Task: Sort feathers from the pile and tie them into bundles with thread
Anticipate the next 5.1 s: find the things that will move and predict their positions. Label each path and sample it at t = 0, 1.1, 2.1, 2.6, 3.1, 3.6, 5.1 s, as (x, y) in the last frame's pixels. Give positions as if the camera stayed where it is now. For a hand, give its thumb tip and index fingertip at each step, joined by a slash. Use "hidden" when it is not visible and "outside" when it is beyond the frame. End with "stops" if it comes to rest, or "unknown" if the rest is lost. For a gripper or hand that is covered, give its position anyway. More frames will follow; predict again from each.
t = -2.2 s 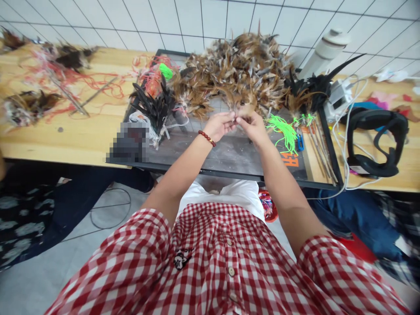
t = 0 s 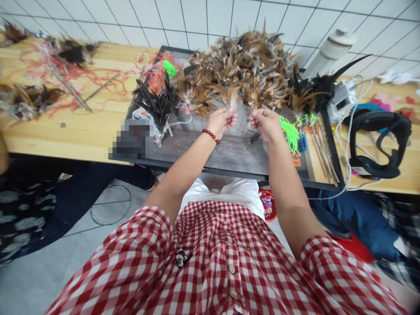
small bunch of brown feathers: (233, 100) (233, 102) (243, 110) (230, 99) (226, 97) (224, 97) (244, 120)
left hand: (234, 108)/(233, 111) (238, 107)/(234, 113) (242, 116)/(239, 120) (234, 108)/(233, 112) (229, 105)/(228, 108) (228, 106)/(227, 109) (243, 119)/(237, 123)
right hand: (250, 112)/(252, 117) (240, 114)/(244, 120) (243, 104)/(246, 113) (247, 118)/(246, 117) (246, 117)/(243, 118) (255, 112)/(252, 107) (240, 118)/(238, 120)

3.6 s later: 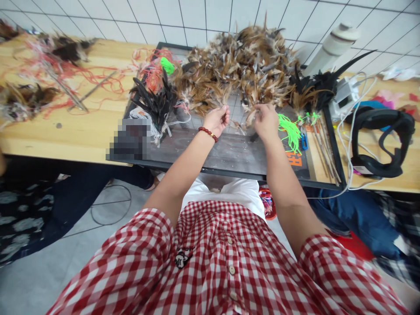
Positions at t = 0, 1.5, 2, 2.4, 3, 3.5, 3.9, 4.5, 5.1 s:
small bunch of brown feathers: (224, 95) (245, 119) (229, 97) (231, 98) (238, 102) (240, 105) (255, 114) (231, 98) (230, 93)
left hand: (228, 104)/(227, 108) (243, 119)/(237, 122) (234, 106)/(229, 112) (235, 106)/(230, 111) (243, 109)/(237, 113) (242, 116)/(237, 119) (249, 122)/(246, 128) (236, 105)/(235, 109) (234, 104)/(232, 108)
right hand: (256, 111)/(253, 106) (240, 118)/(239, 119) (239, 136)/(238, 132) (256, 102)/(254, 107) (238, 108)/(241, 115) (236, 113)/(240, 119) (241, 117)/(244, 122) (235, 118)/(242, 104) (245, 107)/(249, 116)

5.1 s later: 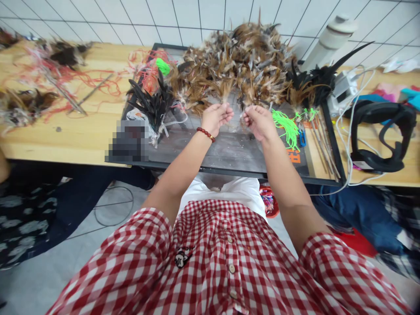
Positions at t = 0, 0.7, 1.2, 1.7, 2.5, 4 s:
small bunch of brown feathers: (226, 92) (233, 97) (229, 95) (246, 114) (232, 96) (238, 109)
left hand: (230, 102)/(228, 106) (233, 108)/(230, 112) (231, 104)/(228, 106) (234, 119)/(235, 124) (228, 105)/(227, 107) (235, 116)/(233, 121)
right hand: (241, 105)/(246, 114) (240, 118)/(242, 118) (244, 119)/(241, 118) (243, 117)/(241, 116) (235, 115)/(232, 117) (236, 116)/(231, 120)

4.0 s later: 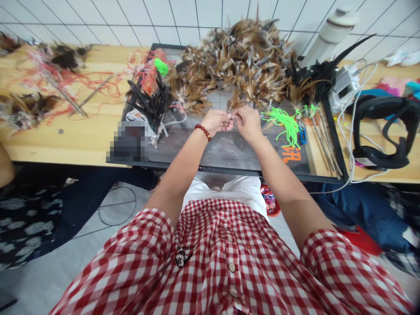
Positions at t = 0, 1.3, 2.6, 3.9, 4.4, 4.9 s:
small bunch of brown feathers: (237, 108) (238, 108) (220, 90) (232, 96) (220, 90) (236, 100)
left hand: (234, 115)/(232, 119) (236, 112)/(232, 117) (223, 100)/(222, 104) (236, 106)/(231, 113) (224, 99)/(223, 104) (237, 108)/(233, 115)
right hand: (235, 115)/(230, 118) (237, 117)/(231, 119) (243, 106)/(242, 110) (233, 104)/(234, 110) (232, 126)/(237, 126) (231, 109)/(237, 114)

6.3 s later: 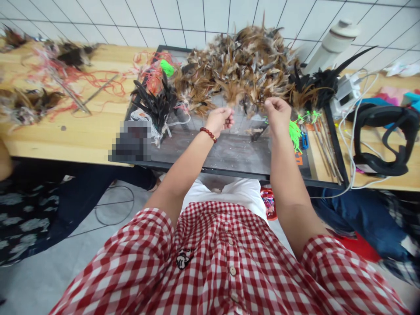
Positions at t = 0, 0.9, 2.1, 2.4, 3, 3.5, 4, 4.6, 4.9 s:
small bunch of brown feathers: (232, 94) (242, 99) (245, 105) (245, 108) (229, 95) (226, 92) (231, 94) (246, 102) (234, 94)
left hand: (232, 109)/(232, 114) (237, 111)/(236, 115) (238, 113)/(235, 118) (238, 118)/(236, 123) (229, 109)/(229, 112) (226, 108)/(228, 110) (231, 110)/(232, 113) (239, 119)/(240, 122) (231, 111)/(232, 115)
right hand: (261, 97)/(259, 103) (244, 124)/(242, 124) (240, 117)/(239, 118) (240, 118)/(240, 119) (255, 111)/(253, 112) (252, 116)/(249, 116) (237, 111)/(238, 117) (242, 115)/(248, 114) (253, 120)/(253, 116)

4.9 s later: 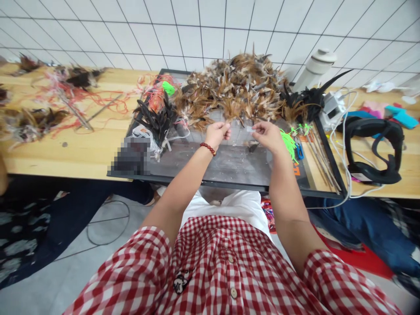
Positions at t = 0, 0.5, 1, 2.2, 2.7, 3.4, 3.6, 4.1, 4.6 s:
small bunch of brown feathers: (231, 111) (230, 112) (240, 120) (251, 124) (245, 125) (224, 134) (229, 141) (231, 143) (229, 136)
left hand: (229, 126)/(229, 129) (233, 124)/(231, 129) (239, 132)/(238, 136) (241, 129)/(238, 125) (237, 119)/(238, 120) (229, 116)/(228, 123) (241, 127)/(236, 134) (243, 126)/(238, 134) (234, 119)/(234, 125)
right hand: (250, 133)/(250, 130) (241, 128)/(244, 131) (237, 123)/(243, 130) (241, 120)/(243, 124) (235, 121)/(237, 124) (236, 126)/(233, 128) (239, 125)/(234, 128) (251, 130)/(252, 128) (284, 154)/(282, 156)

